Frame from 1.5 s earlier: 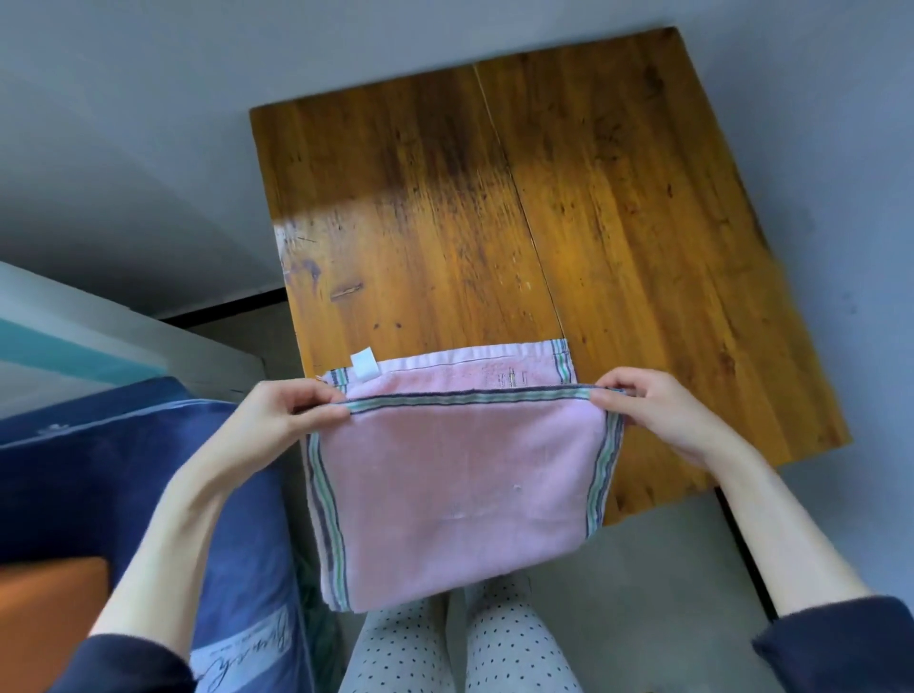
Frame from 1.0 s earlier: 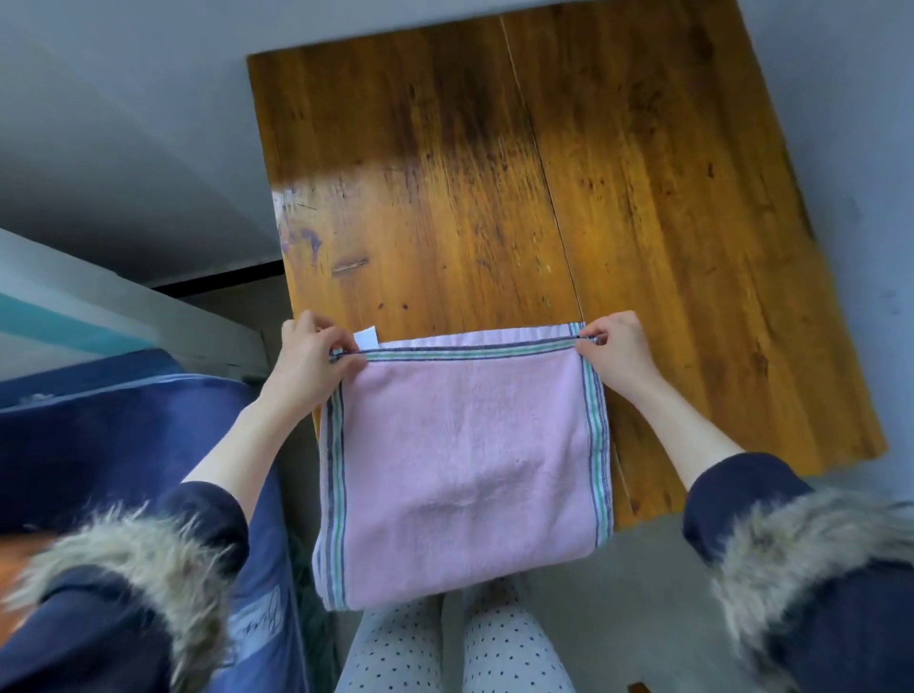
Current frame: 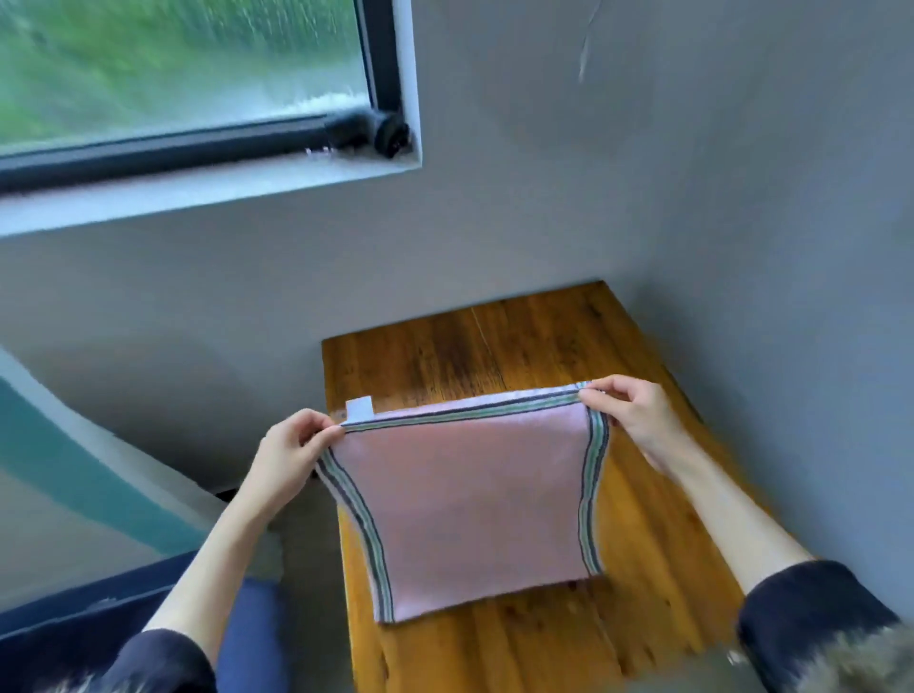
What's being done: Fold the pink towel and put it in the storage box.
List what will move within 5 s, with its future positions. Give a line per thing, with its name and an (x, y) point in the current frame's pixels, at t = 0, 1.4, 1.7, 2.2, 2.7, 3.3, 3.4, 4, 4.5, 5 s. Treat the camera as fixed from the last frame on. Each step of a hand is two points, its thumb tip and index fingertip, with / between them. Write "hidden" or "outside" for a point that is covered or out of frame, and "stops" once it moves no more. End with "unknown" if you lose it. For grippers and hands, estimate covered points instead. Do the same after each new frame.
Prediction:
pink towel with striped edges: (471, 500) (464, 292) (464, 324) (449, 337) (464, 436) (492, 566) (491, 552) (479, 536) stops
left hand: (340, 429)/(335, 439) (246, 188)/(248, 171) (239, 220)/(243, 206) (286, 247)/(288, 247) (350, 475)/(351, 476) (383, 564)/(386, 573) (381, 536)/(387, 539) (382, 487)/(379, 490) (461, 539)/(449, 507) (438, 531)/(431, 499)
right hand: (577, 391)/(576, 393) (671, 153)/(661, 137) (665, 168)/(653, 164) (603, 206)/(588, 210) (601, 419)/(589, 421) (601, 519)/(594, 527) (591, 493)/(584, 499) (561, 455)/(555, 455) (503, 530)/(500, 496) (530, 509)/(529, 476)

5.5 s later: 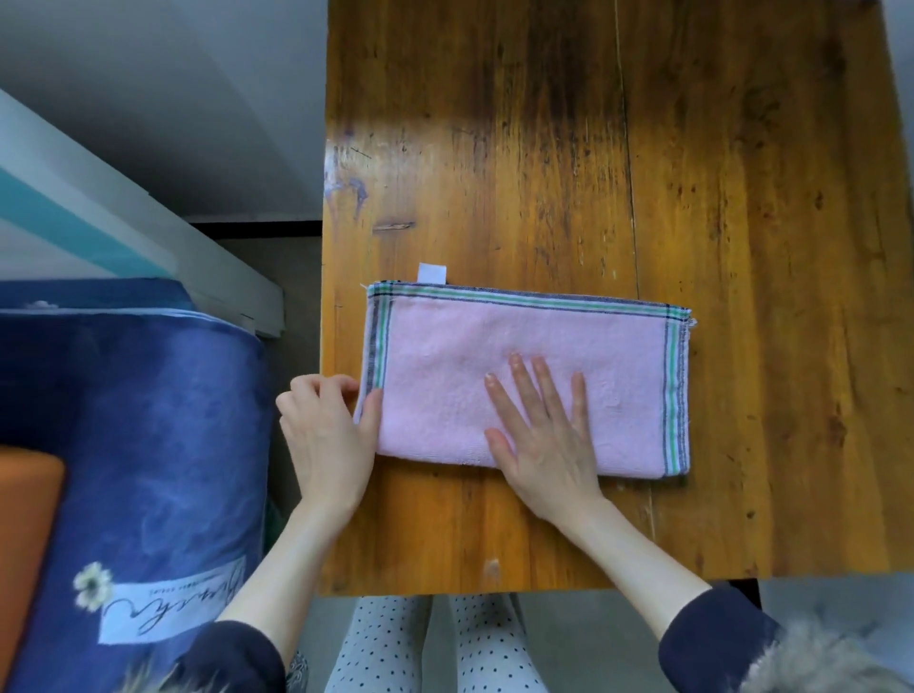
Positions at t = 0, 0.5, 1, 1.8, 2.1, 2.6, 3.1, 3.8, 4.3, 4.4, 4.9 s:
pink towel with striped edges: (523, 380) (479, 338) (480, 310) (558, 323) (557, 324) (554, 327) (563, 326) (563, 326) (559, 326) (559, 326) (543, 351)
left hand: (370, 389)/(349, 387) (323, 311)/(318, 313) (344, 264)/(345, 258) (612, 358)/(614, 349) (616, 355)/(614, 335) (637, 355)/(619, 326) (546, 352)/(551, 317) (561, 309)/(556, 260) (497, 291)/(496, 264) (500, 291)/(487, 272) (498, 324)/(477, 321)
right hand: (490, 427)/(495, 374) (439, 378)/(450, 325) (503, 345)/(501, 292) (657, 369)/(637, 351) (665, 266)/(641, 256) (632, 288)/(627, 263) (613, 318)/(614, 278) (596, 311)/(612, 261) (615, 320)/(639, 318) (611, 316)/(625, 331) (578, 353)/(597, 353)

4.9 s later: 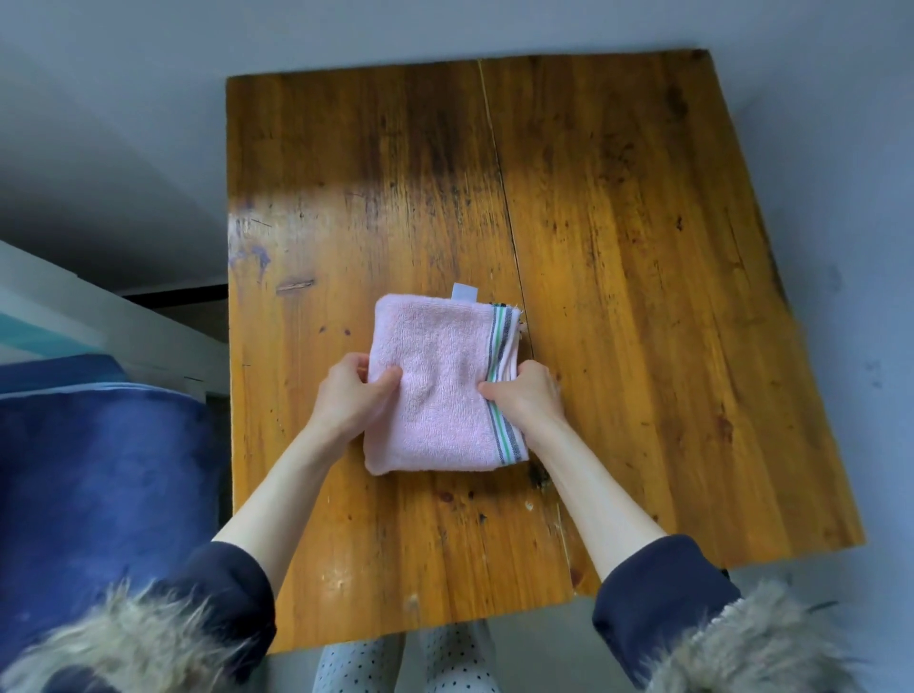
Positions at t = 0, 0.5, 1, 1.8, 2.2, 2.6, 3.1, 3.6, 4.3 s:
pink towel with striped edges: (443, 384) (439, 394) (381, 431) outside outside outside outside outside outside
left hand: (397, 364)/(383, 363) (383, 381)/(374, 379) (312, 436)/(307, 424) outside outside outside outside outside outside
right hand: (476, 382)/(500, 380) (492, 372)/(494, 370) (431, 392)/(432, 386) outside outside outside outside outside outside

